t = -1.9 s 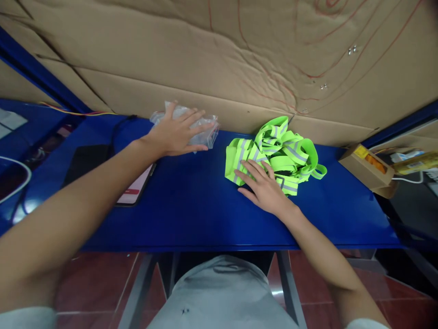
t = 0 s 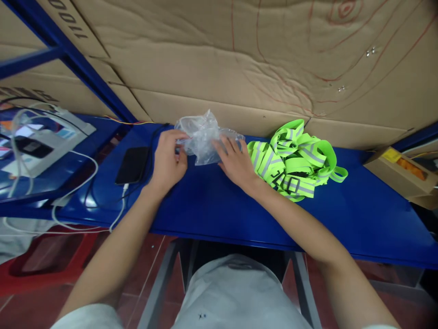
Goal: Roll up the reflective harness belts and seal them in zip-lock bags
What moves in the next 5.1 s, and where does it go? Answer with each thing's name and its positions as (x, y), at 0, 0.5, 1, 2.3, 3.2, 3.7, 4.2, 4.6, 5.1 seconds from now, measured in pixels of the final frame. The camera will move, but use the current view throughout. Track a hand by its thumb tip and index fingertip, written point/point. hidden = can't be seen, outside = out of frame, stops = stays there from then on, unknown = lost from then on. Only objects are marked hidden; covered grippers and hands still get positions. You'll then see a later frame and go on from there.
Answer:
clear zip-lock bags: (204, 138) (191, 137) (199, 134) (213, 132) (211, 115) (191, 100) (175, 90) (183, 89) (217, 114)
left hand: (188, 150)/(194, 136) (193, 160)/(200, 156) (206, 128)/(211, 125) (200, 121)/(201, 136) (192, 102)/(190, 109) (162, 93)/(147, 90) (162, 99)/(152, 88) (184, 106)/(186, 98) (207, 114)/(208, 111)
right hand: (221, 159)/(213, 140) (202, 131)/(195, 116) (213, 130)/(218, 108) (232, 124)/(232, 114) (230, 117)/(236, 123) (242, 113)/(244, 106) (246, 147)/(230, 139) (244, 139)/(236, 138) (246, 141)/(243, 137)

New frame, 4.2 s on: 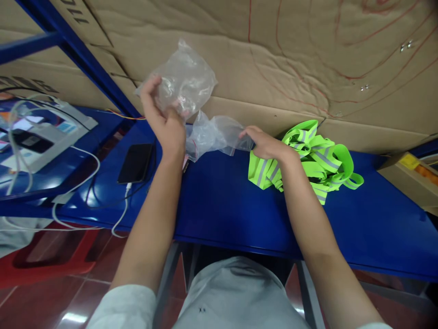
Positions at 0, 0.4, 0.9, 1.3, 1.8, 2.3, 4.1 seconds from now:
clear zip-lock bags: (183, 84) (193, 84) (229, 112) (227, 108) (272, 90) (247, 105) (240, 104)
left hand: (170, 94)/(159, 81) (194, 103)/(196, 94) (219, 112)/(219, 109) (227, 113)/(223, 120) (229, 113)/(234, 105) (231, 123)/(227, 128) (209, 119)/(217, 107)
right hand: (255, 148)/(238, 138) (253, 140)/(244, 137) (258, 143)/(255, 138) (250, 126)/(248, 119) (302, 90)/(305, 82) (279, 100)/(280, 115) unknown

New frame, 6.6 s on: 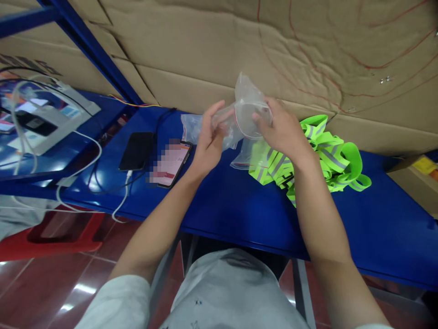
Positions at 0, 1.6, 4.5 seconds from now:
clear zip-lock bags: (245, 114) (213, 115) (214, 129)
left hand: (227, 120)/(225, 103) (180, 103)/(159, 89) (209, 120)/(200, 94)
right hand: (252, 120)/(252, 104) (221, 144)/(216, 134) (224, 123)/(226, 112)

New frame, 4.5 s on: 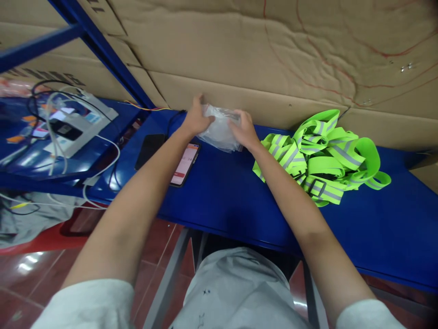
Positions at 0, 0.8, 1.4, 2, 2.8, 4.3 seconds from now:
neon green reflective harness belt: (282, 157) (282, 157) (287, 162) (283, 168) (266, 204) (295, 197)
left hand: (215, 120)/(207, 95) (225, 134)/(226, 123) (280, 182)/(304, 163) (289, 156)/(292, 149) (275, 159)/(270, 163) (273, 166)/(280, 158)
right hand: (230, 122)/(231, 112) (222, 137)/(230, 123) (313, 168)/(300, 152) (317, 169)/(312, 150) (281, 188)/(282, 175) (304, 170)/(306, 162)

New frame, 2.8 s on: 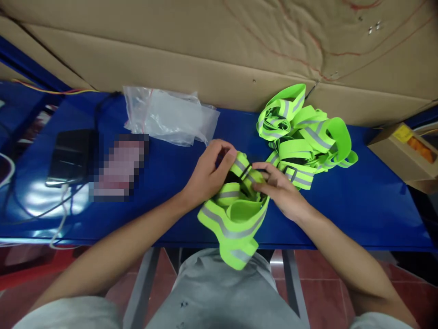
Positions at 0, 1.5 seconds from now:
neon green reflective harness belt: (236, 203) (265, 192)
left hand: (237, 151)/(234, 157) (231, 163)/(238, 152)
right hand: (248, 184)/(250, 168) (270, 163)/(273, 151)

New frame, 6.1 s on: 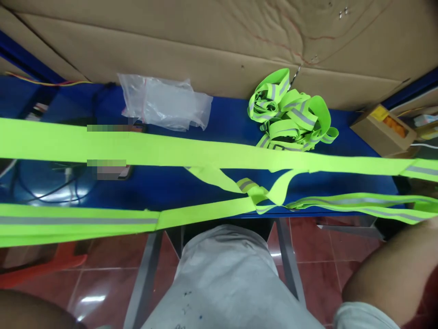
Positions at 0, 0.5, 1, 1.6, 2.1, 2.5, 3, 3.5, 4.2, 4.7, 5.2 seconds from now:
neon green reflective harness belt: (234, 191) (245, 182) (243, 183) (241, 184) (238, 175) (250, 173) (241, 180) (234, 181) (240, 176) (235, 174) (230, 179)

